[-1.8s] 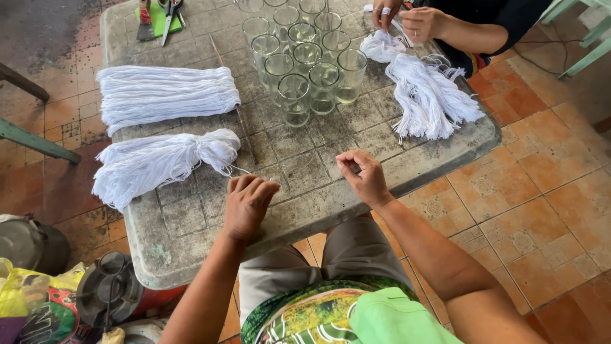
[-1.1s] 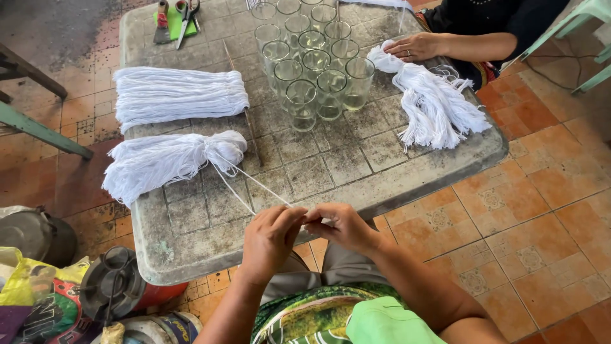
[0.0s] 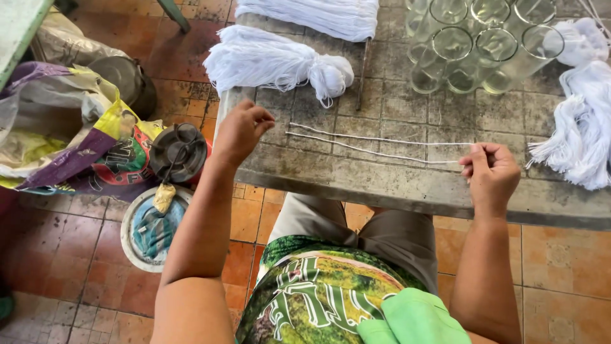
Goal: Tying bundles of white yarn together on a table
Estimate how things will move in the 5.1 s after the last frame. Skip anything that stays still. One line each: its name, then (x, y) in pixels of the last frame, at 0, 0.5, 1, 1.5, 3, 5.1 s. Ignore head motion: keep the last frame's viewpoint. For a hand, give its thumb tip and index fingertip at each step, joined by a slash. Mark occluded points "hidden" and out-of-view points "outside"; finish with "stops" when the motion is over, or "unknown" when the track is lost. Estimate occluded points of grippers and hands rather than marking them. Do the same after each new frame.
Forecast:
white yarn strand: (382, 147) (376, 148) (379, 147) (396, 151) (366, 156) hidden
left hand: (275, 124)/(272, 122) (292, 127)/(285, 125) (289, 134)/(282, 130) (290, 132)/(287, 125) (387, 156)/(384, 150) (333, 115)/(331, 114)
right hand: (476, 145)/(472, 150) (472, 145)/(468, 150) (472, 146)/(467, 152) (511, 173)/(509, 173) (393, 164)/(392, 161) unknown

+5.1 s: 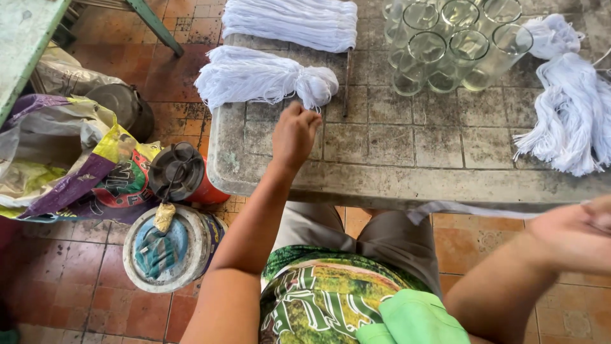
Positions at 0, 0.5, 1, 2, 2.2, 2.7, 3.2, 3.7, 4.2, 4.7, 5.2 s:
white yarn strand: hidden (384, 160) (381, 172) (431, 189) (428, 189) (424, 197) (429, 192) (452, 185) (402, 219) (387, 208) (369, 204)
white yarn strand: hidden (326, 122) (312, 135) (361, 151) (360, 152) (346, 146) (346, 147) (363, 138) (330, 157) (323, 155) (340, 156)
left hand: (320, 123)/(318, 122) (350, 154)/(344, 153) (349, 162)/(346, 161) (260, 139)/(260, 138) (279, 162)/(278, 158) (253, 134)/(251, 137) (264, 134)/(258, 135) (267, 138)/(258, 130) (392, 150)/(401, 128) (378, 160)/(375, 155) (370, 155)/(368, 150)

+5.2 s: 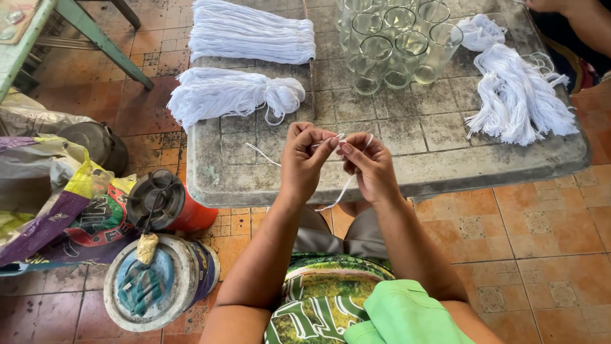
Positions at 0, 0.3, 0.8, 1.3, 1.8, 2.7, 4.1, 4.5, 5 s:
white yarn strand: (344, 189) (355, 187) (361, 190) (366, 174) (355, 185) (433, 189) (345, 161) (396, 179) (401, 177)
white yarn strand: (310, 147) (282, 163) (328, 148) (348, 150) (305, 173) hidden hidden hidden hidden
white yarn strand: hidden hidden hidden hidden hidden hidden (300, 131) (346, 132) (322, 142)
left hand: (336, 140)/(334, 137) (338, 147)/(339, 145) (344, 147)/(342, 145) (348, 148)/(348, 145) (358, 166)/(360, 166) (275, 119)/(270, 119) (326, 161)/(326, 135) (295, 138)/(295, 135) (224, 134)/(225, 132)
right hand: (345, 147)/(345, 145) (348, 144)/(349, 145) (349, 148)/(351, 145) (387, 141)/(379, 158) (346, 158)/(374, 103) (387, 140)/(390, 123) (323, 171)/(324, 168) (399, 122)/(399, 125) (395, 125)/(396, 128)

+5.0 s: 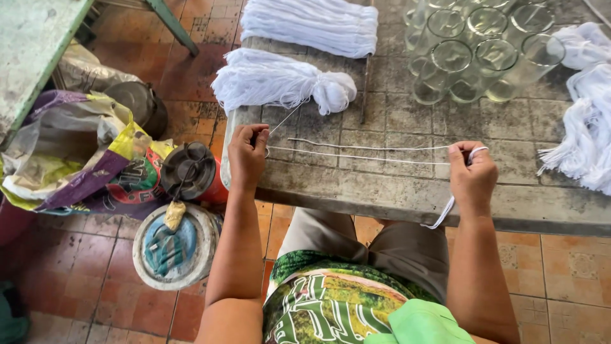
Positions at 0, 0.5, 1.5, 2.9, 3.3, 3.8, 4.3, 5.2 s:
white yarn strand: (448, 206) (457, 213) (481, 215) (477, 220) (477, 220) (480, 220) (508, 217) (420, 227)
white yarn strand: (368, 154) (375, 156) (410, 158) (390, 171) (388, 172) (392, 172) (401, 166) (334, 185)
left hand: (264, 130)/(266, 128) (254, 135)/(256, 131) (329, 144)/(324, 147) (305, 164)/(300, 166) (300, 170)/(298, 167) (304, 174)/(300, 173) (287, 158)/(286, 155) (403, 181)/(400, 176)
right hand: (454, 148)/(454, 151) (471, 149)/(473, 152) (509, 152)/(509, 157) (473, 158)/(475, 161) (472, 158)/(475, 161) (475, 159)/(477, 163) (537, 184)/(536, 183) (408, 177)/(410, 175)

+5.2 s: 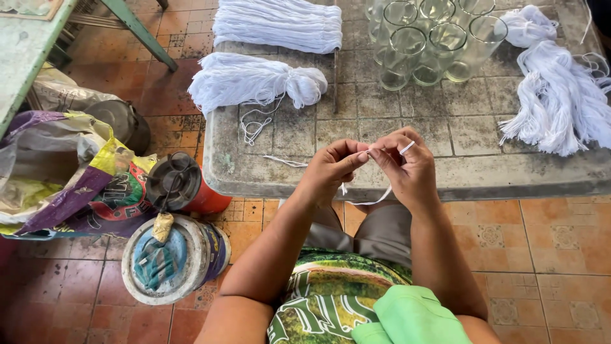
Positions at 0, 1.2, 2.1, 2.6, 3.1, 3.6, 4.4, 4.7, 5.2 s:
white yarn strand: (387, 193) (374, 199) (365, 182) (407, 157) (410, 180) (412, 202) (418, 184) (427, 180) (429, 176)
white yarn strand: (305, 164) (329, 163) (321, 164) (369, 171) hidden hidden hidden hidden hidden
white yarn strand: (256, 122) (256, 122) (256, 122) (256, 122) (258, 119) (297, 140) (346, 140) (352, 131) (377, 132)
left hand: (368, 154)/(366, 150) (360, 162)/(358, 162) (358, 156)/(359, 151) (357, 173)/(359, 170) (253, 114)/(252, 109) (321, 169)/(314, 165) (273, 138)/(277, 145) (236, 122)/(234, 113) (326, 142)/(318, 141)
right hand: (371, 148)/(373, 146) (367, 154)/(368, 151) (355, 198)/(352, 203) (417, 154)/(420, 112) unknown

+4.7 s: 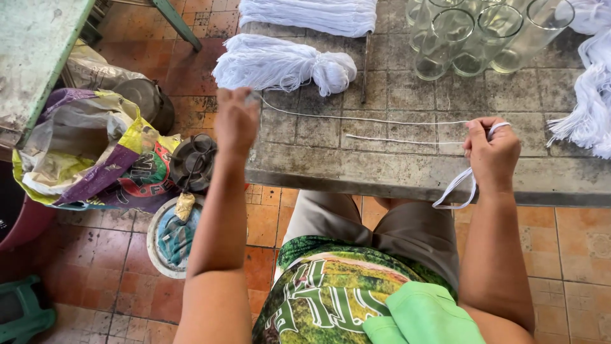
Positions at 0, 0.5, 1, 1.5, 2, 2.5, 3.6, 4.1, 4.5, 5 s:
white yarn strand: (458, 181) (462, 177) (470, 178) (470, 180) (474, 180) (512, 202) (382, 201) (401, 192) (409, 207) (415, 182)
white yarn strand: (382, 124) (410, 126) (408, 137) (393, 124) (395, 122) (411, 116) (357, 143) (389, 154) (392, 165) (405, 162)
left hand: (259, 108)/(257, 98) (352, 133)/(343, 132) (304, 180)/(300, 182) (297, 103)/(294, 107) (299, 110)/(293, 107) (308, 106)/(300, 100) (397, 173)/(404, 166) (392, 149)/(394, 143) (398, 158)/(394, 157) (405, 155)/(402, 146)
right hand: (473, 121)/(471, 128) (479, 124)/(481, 127) (494, 124)/(499, 128) (478, 125)/(482, 129) (500, 137)/(498, 135) (511, 122)/(511, 125) (395, 159)/(395, 160) (401, 152)/(401, 150) (406, 153)/(410, 152) (448, 148)/(435, 157)

